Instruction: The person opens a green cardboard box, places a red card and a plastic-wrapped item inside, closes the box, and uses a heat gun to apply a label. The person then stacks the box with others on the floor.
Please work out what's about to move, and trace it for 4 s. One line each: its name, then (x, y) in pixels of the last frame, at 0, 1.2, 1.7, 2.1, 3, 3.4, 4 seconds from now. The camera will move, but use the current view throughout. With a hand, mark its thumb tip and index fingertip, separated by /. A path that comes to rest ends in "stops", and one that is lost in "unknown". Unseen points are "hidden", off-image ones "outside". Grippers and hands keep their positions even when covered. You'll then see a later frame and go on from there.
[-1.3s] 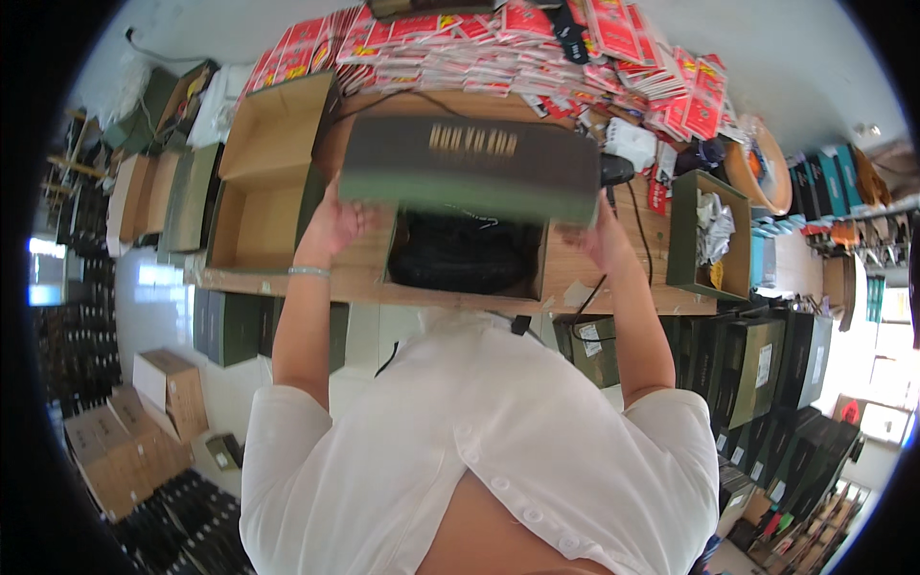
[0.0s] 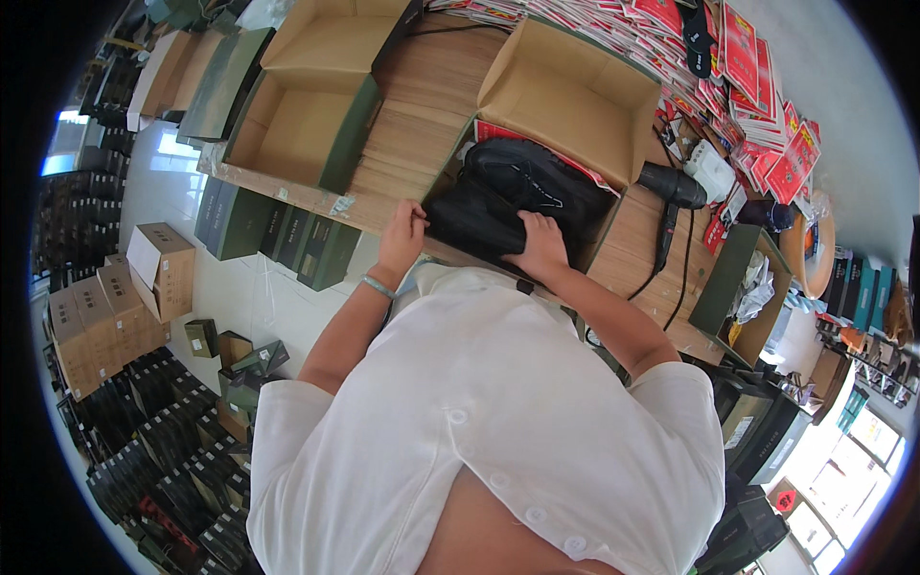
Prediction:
black shoe: (482, 223) (610, 198) (595, 184) (523, 172) (517, 209) stops
white printed wrapping paper: hidden hidden (504, 206) (241, 99) (281, 160) (290, 16) (295, 71)
left hand: (418, 220)/(420, 213) (487, 203)/(480, 203) (468, 168)/(486, 161) (100, 200)/(111, 134) (187, 185)/(203, 174) (227, 132)/(228, 142) (229, 116)/(235, 120)
right hand: (508, 257)/(524, 210) (596, 239)/(637, 220) (586, 231)/(629, 206) (533, 228)/(576, 185) (391, 26)/(397, 35) outside (366, 47)/(362, 62)

